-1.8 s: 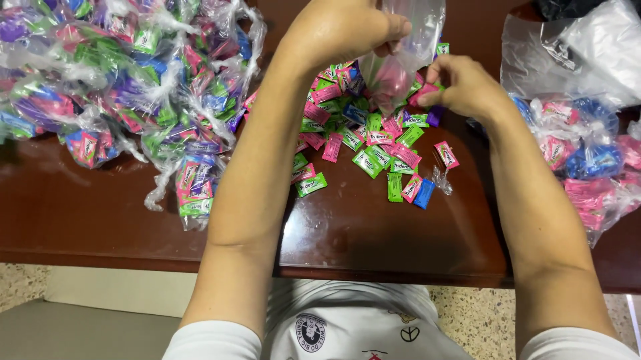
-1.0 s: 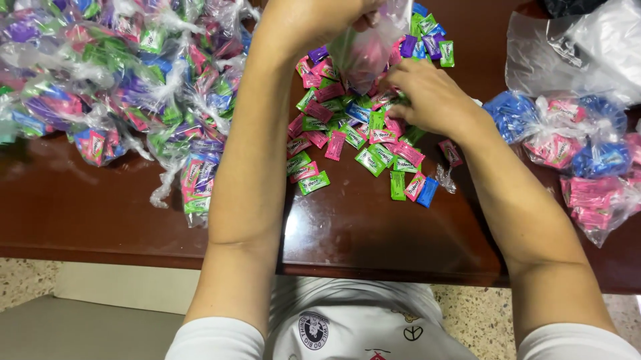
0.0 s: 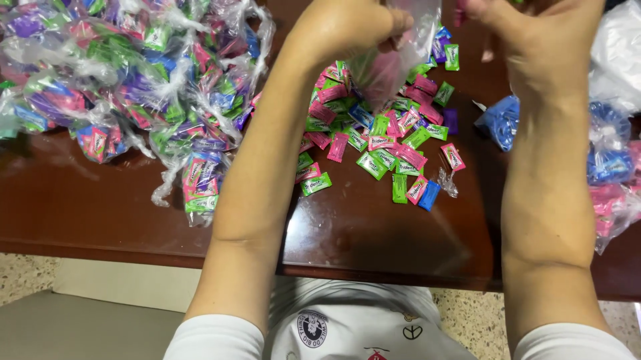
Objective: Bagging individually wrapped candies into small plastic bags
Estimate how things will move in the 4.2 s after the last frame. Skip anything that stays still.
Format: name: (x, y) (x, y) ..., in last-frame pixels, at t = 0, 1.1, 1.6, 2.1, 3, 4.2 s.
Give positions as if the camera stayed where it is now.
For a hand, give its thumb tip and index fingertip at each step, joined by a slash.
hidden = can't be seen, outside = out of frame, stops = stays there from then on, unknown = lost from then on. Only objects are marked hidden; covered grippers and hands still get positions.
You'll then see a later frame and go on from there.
small clear plastic bag: (393, 60) (411, 46) (410, 54) (430, 47) outside (461, 22)
left hand: (405, 25)/(393, 44) (410, 10)/(393, 19) (415, 21)/outside outside/(409, 12) outside outside
right hand: (459, 2)/outside (452, 134)/(454, 109) (435, 6)/(436, 2) (450, 4)/(454, 2) outside outside

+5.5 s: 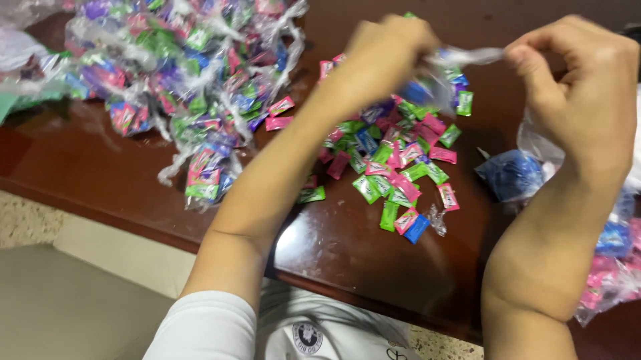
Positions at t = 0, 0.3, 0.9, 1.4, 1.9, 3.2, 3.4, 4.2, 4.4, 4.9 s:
small clear plastic bag: (426, 85) (388, 52) outside stops
small clear plastic bag: (562, 127) (562, 127) (555, 116) (492, 100) (434, 107) (339, 186) (348, 186) (412, 107) (414, 108) (424, 101)
left hand: (417, 59)/(418, 57) (356, 18)/outside (453, 85)/(454, 50) (457, 112)/(473, 22) (453, 73)/(453, 34) unknown
right hand: (523, 47)/(519, 50) (544, 95)/(557, 85) (506, 110)/(528, 99) (479, 101)/(486, 86) (473, 126)/(464, 90) (384, 177)/(389, 145) (384, 166)/(377, 147) (460, 83)/(495, 38) (448, 98)/(464, 50) (454, 90)/(500, 44)

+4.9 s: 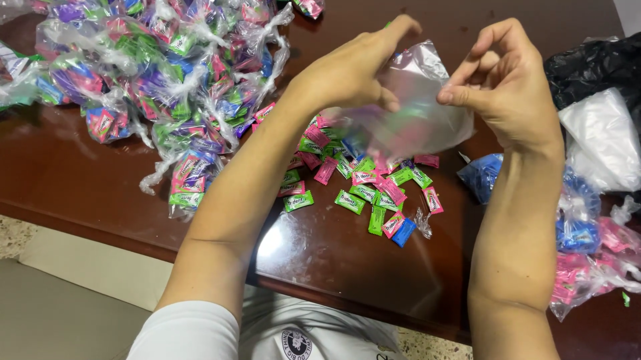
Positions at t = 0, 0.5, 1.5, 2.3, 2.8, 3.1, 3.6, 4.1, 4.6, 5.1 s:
small clear plastic bag: (413, 105) (424, 94) (412, 85) (393, 89) (392, 90) (393, 91) (388, 95) (397, 121) (392, 122) (392, 123)
handful of mixed wrapped candies: hidden hidden hidden hidden hidden (416, 108) (468, 59) (455, 51) (452, 67) (450, 74)
left hand: (388, 117)/(417, 36) (442, 55)/(408, 67) (378, 61)/(416, 54) (386, 66)/(384, 85) (381, 68)/(377, 86) (380, 66)/(378, 85) (379, 74)/(395, 59) (405, 98)/(431, 68) (397, 94)/(426, 58) (406, 97)/(431, 62)
right hand: (438, 95)/(479, 52) (440, 66)/(493, 49) (440, 109)/(456, 96) (437, 100)/(437, 71) (406, 129)/(397, 92) (404, 124)/(408, 111) (450, 57)/(465, 43) (446, 48)/(451, 36) (433, 73)/(429, 56) (424, 90)/(425, 72)

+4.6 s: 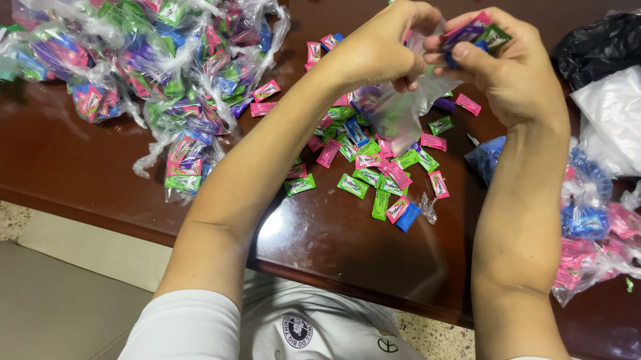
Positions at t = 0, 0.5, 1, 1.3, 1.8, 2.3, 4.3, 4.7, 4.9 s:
small clear plastic bag: (403, 102) (403, 103) (402, 110) (418, 86) (424, 77) (422, 83) hidden (394, 65) (401, 80)
handful of mixed wrapped candies: (473, 40) (469, 49) (467, 64) hidden hidden hidden hidden hidden hidden
bunch of green and blue wrapped candies: hidden hidden hidden hidden hidden hidden (408, 103) (460, 32) (448, 36)
left hand: (410, 71)/(442, 30) (419, 74)/(448, 35) (438, 80)/(455, 39) (419, 71)/(447, 26) (416, 56)/(406, 61) (425, 61)/(418, 65) unknown
right hand: (451, 47)/(447, 28) (439, 66)/(441, 46) (435, 85)/(436, 58) (471, 62)/(475, 36) (468, 109)/(476, 94) unknown

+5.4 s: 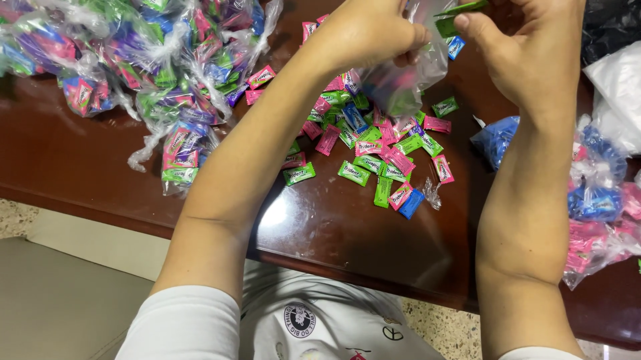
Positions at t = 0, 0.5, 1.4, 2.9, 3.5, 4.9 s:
small clear plastic bag: (406, 68) (410, 79) (425, 73) outside (468, 54) (466, 25)
left hand: (422, 41)/(412, 54) (427, 34)/(425, 38) outside/(429, 29) (430, 8)/outside (481, 19)/outside (497, 20)/outside
right hand: (461, 15)/(474, 16) (441, 25)/(432, 8) (452, 30)/(452, 30) (449, 15)/(449, 11) outside outside

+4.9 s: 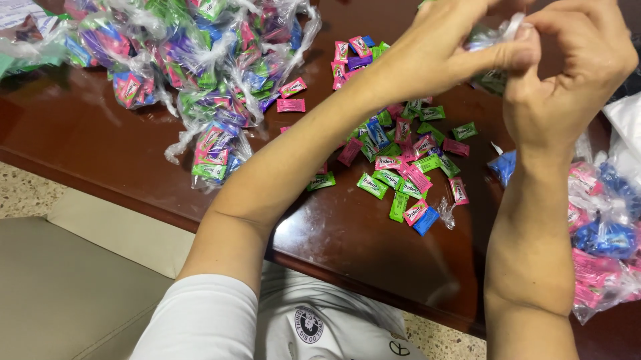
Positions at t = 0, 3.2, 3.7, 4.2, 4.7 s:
small clear plastic bag: (493, 58) outside stops
small clear plastic bag: hidden (509, 98) (484, 43) (544, 7) (459, 107)
left hand: (527, 57)/(522, 8) (517, 87)/(531, 20) outside outside (498, 55)/(524, 3)

